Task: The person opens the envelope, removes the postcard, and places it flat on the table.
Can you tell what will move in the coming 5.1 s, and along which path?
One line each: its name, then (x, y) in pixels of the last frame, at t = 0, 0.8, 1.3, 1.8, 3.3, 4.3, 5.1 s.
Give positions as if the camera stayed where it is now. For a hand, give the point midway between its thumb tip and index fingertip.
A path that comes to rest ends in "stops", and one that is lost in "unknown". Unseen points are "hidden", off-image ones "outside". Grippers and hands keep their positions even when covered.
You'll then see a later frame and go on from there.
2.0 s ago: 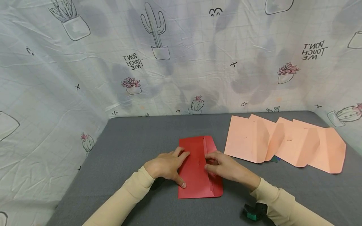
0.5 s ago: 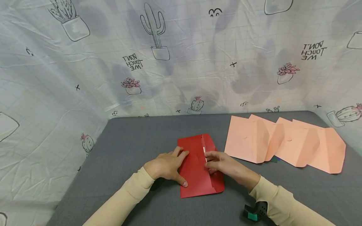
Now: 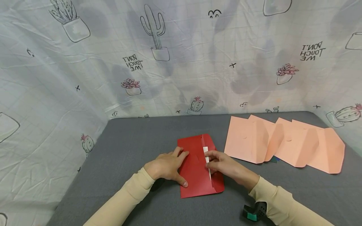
white postcard: (207, 161) (209, 166) (211, 167) (211, 165) (213, 162) (215, 161) (216, 160)
right hand: (203, 161) (207, 155) (208, 155) (210, 152) (215, 151) (216, 149) (217, 147)

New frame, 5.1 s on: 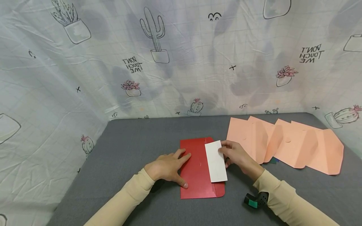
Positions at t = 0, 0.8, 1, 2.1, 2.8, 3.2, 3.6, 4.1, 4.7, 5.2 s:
white postcard: (215, 161) (217, 161) (217, 161) (221, 156) (220, 155) (223, 151) (229, 146) (231, 144) (236, 140) (240, 139)
right hand: (216, 149) (219, 148) (220, 147) (224, 142) (223, 140) (227, 136) (233, 130) (236, 129) (242, 126) (246, 125)

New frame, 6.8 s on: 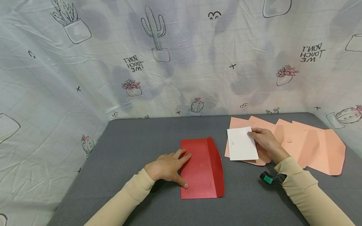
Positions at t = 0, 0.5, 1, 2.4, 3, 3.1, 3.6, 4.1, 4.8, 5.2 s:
white postcard: (242, 144) (243, 147) (243, 147) (245, 150) stops
right hand: (249, 131) (247, 134) (248, 135) (231, 136) (221, 145) (220, 147) (216, 152) (214, 154) (213, 158) (213, 159)

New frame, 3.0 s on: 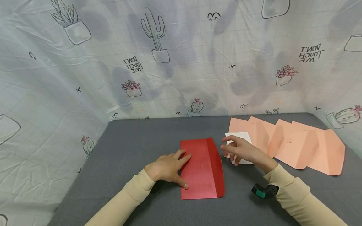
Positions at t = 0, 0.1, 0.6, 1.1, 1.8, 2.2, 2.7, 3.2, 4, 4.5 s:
red envelope: (201, 168) (201, 168) (201, 168) (201, 168) (202, 168) (202, 168) (202, 166) (204, 159) (214, 146) (218, 141)
right hand: (220, 146) (219, 147) (215, 152) (214, 155) (213, 158) (213, 160) (214, 159) (217, 152) (228, 138) (233, 134)

